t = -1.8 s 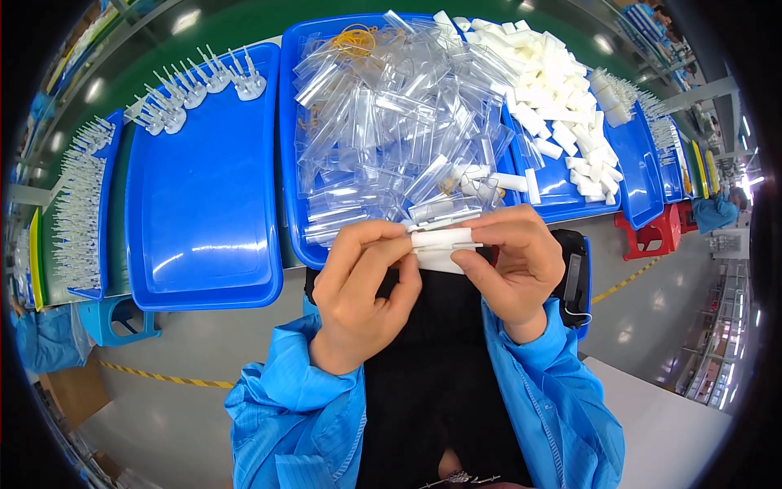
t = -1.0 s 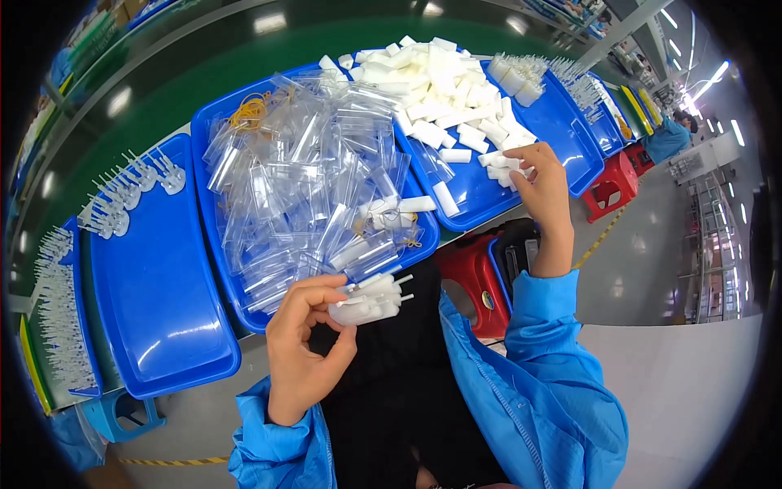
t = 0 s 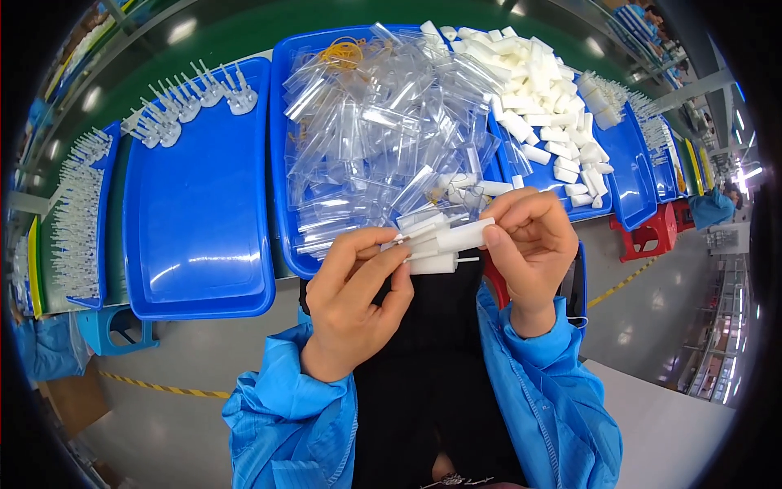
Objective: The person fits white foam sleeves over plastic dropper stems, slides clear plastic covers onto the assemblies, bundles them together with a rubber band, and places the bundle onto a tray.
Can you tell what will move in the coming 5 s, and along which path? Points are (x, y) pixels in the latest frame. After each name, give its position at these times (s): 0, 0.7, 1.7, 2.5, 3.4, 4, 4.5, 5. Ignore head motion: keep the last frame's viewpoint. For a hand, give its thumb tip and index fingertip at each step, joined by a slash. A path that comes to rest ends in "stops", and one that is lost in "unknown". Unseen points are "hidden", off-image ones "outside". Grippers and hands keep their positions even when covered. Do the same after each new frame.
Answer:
white multi-stem plastic holder with foam sleeves: (424, 247) (422, 244) (426, 245) (410, 244) (418, 244) (449, 260) (398, 262) (409, 252)
white foam sleeve: (466, 235) (429, 246) hidden hidden hidden hidden hidden hidden
white foam sleeve: hidden hidden (537, 151) (457, 227) hidden hidden hidden hidden
clear plastic cover: hidden hidden hidden hidden hidden hidden (511, 148) (535, 199)
left hand: (401, 264)/(405, 245) (401, 270)/(401, 225) (399, 263)/(398, 248) (386, 262)/(384, 254) (392, 274)/(382, 221) (435, 297)/(427, 242) (376, 298)/(364, 229) (407, 285)/(391, 238)
right hand: (486, 235)/(507, 210) (447, 261)/(459, 242) (540, 155)/(540, 143) (479, 232)/(485, 216) (426, 276)/(448, 219) (424, 252)/(429, 223) (511, 158)/(519, 145) (540, 225)/(542, 186)

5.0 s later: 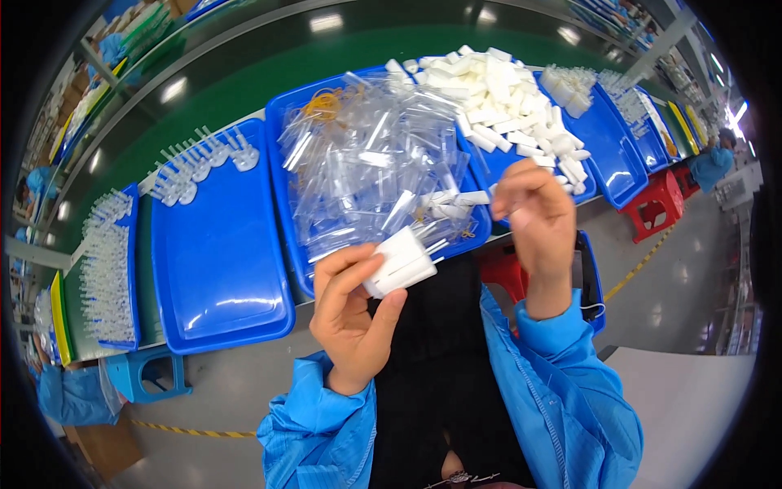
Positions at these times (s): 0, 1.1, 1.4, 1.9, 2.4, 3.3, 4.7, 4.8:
white multi-stem plastic holder with foam sleeves: (398, 263) (399, 251) (397, 231) (404, 247) (390, 267) (391, 267) (407, 253) (408, 252)
clear plastic cover: (501, 199) (465, 251) (464, 211) (485, 223) (452, 259) (442, 252) (418, 233) (417, 237)
left hand: (402, 292)/(381, 254) (417, 273)/(405, 248) (422, 252)/(410, 223) (426, 270)/(409, 240) (412, 288)/(397, 257) (411, 282)/(403, 255) (419, 276)/(386, 239) (420, 278)/(381, 239)
right hand: (511, 220)/(505, 186) (476, 257)/(449, 233) (477, 219)/(452, 201) (500, 219)/(482, 196) (462, 265)/(460, 237) (451, 260)/(452, 234) (399, 278)/(421, 199) (398, 281)/(417, 209)

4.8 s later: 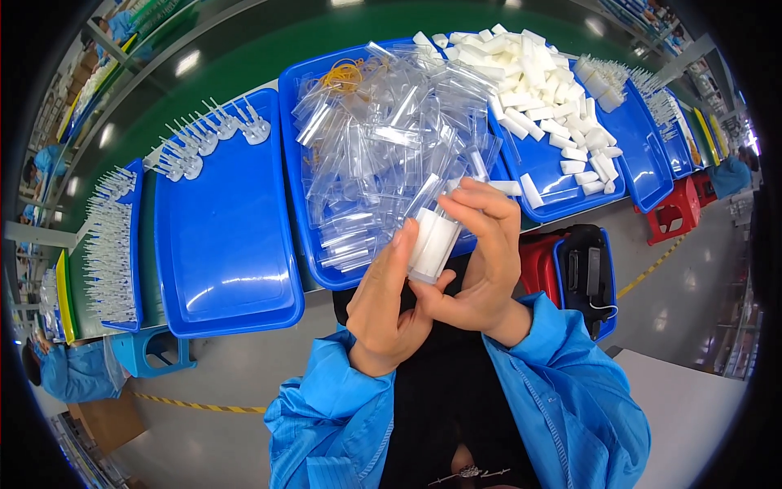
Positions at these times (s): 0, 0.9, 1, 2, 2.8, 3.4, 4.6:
white multi-stem plastic holder with foam sleeves: (431, 244) (400, 251) (404, 249) (410, 257) (403, 257) (401, 259) (412, 251)
clear plastic cover: hidden (529, 156) (524, 187) (473, 264) (488, 215) (461, 252) (463, 226)
left hand: (442, 272)/(403, 229) (407, 279)/(395, 271) (416, 279)/(403, 274) (427, 274)/(407, 252) (422, 279)/(410, 249) (423, 275)/(413, 248) (434, 277)/(430, 239)
right hand: (418, 274)/(446, 198) (547, 149)/(539, 131) (543, 165)/(516, 149) (486, 221)/(454, 230) (510, 212)/(491, 174) (487, 239)/(485, 220) (468, 235)/(485, 189)

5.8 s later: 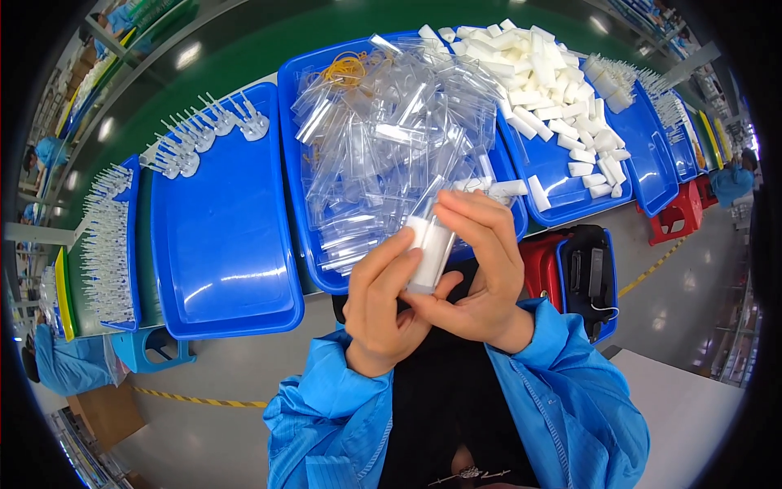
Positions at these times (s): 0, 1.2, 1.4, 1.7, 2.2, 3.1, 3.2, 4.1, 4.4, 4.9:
white multi-stem plastic holder with foam sleeves: (426, 252) (404, 260) (410, 254) (409, 260) (404, 262) (405, 260) (404, 259) (408, 264) (422, 257) (420, 246)
clear plastic cover: hidden (505, 242) (480, 293) (463, 288) (455, 302) (471, 250) (469, 249) (467, 251) (469, 228) (434, 219)
left hand: (454, 280)/(414, 250) (421, 285)/(398, 258) (425, 277)/(405, 251) (426, 283)/(410, 256) (422, 283)/(407, 260) (423, 279)/(410, 256) (424, 277)/(410, 256) (421, 284)/(424, 261) (432, 279)/(424, 245) (436, 271)/(393, 255)
right hand: (417, 281)/(440, 212) (534, 193)/(501, 168) (493, 256)/(460, 237) (474, 258)/(447, 243) (457, 285)/(451, 280) (491, 244)/(477, 217) (490, 244)/(477, 218) (484, 242)/(477, 224) (464, 245)/(489, 184) (418, 284)/(453, 189)

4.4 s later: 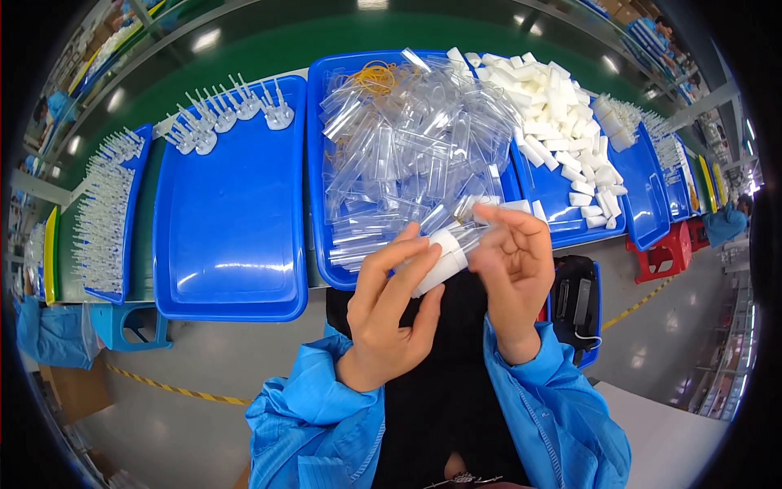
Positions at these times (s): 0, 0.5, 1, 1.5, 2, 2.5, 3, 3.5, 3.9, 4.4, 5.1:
white multi-stem plastic holder with foam sleeves: (434, 260) (433, 250) (423, 249) (419, 253) (415, 255) (419, 270) (419, 263) (421, 265) (414, 264) (414, 264) (420, 268)
clear plastic cover: (479, 240) (449, 226) hidden hidden hidden hidden hidden hidden hidden hidden hidden
clear plastic cover: hidden hidden hidden (501, 132) (500, 319) (511, 213) (512, 276) (492, 240) (495, 245) (476, 260) (471, 254)
left hand: (439, 283)/(439, 249) (442, 277)/(414, 252) (433, 274)/(403, 242) (419, 281)/(405, 244) (402, 289)/(386, 249) (420, 299)/(408, 283) (436, 286)/(426, 260) (431, 287)/(425, 263) (426, 283)/(420, 259) (429, 283)/(426, 256) (435, 285)/(436, 260)
right hand: (474, 254)/(501, 201) (425, 288)/(470, 200) (434, 271)/(464, 202) (493, 145)/(496, 116) (481, 298)/(481, 265) (522, 232)/(499, 195) (520, 293)/(493, 254) (528, 254)/(515, 228) (513, 252)/(518, 222) (495, 266)/(498, 236) (482, 256)/(482, 228)

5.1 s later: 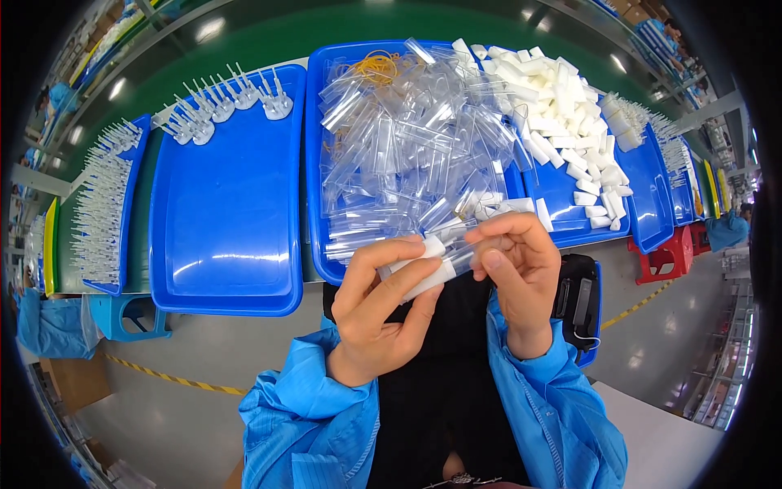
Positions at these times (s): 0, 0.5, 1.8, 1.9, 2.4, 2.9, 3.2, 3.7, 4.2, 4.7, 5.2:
white multi-stem plastic holder with foam sleeves: (419, 265) (446, 254) (428, 258) (421, 255) (409, 262) (410, 259) (409, 259) (409, 258) (414, 258) (412, 247) (410, 200)
clear plastic cover: (473, 253) (467, 231) hidden hidden hidden hidden hidden hidden hidden hidden hidden
clear plastic cover: hidden hidden (516, 245) (487, 284) (487, 284) (495, 245) (488, 254) (475, 256) (479, 252) (483, 244) (453, 162)
left hand: (434, 284)/(436, 258) (451, 276)/(429, 238) (433, 281)/(415, 240) (432, 277)/(414, 231) (425, 283)/(420, 253) (427, 280)/(423, 251) (428, 281)/(422, 251) (426, 278)/(420, 245) (428, 279)/(428, 249) (426, 272)/(438, 248) (410, 232)/(390, 162)
right hand: (485, 256)/(486, 226) (428, 284)/(486, 198) (510, 254)/(512, 218) (478, 291)/(478, 258) (482, 292)/(475, 259) (526, 243)/(520, 217) (506, 252)/(502, 230) (498, 258)/(494, 236) (497, 260)/(494, 236) (498, 244)/(495, 223) (397, 241)/(488, 128)

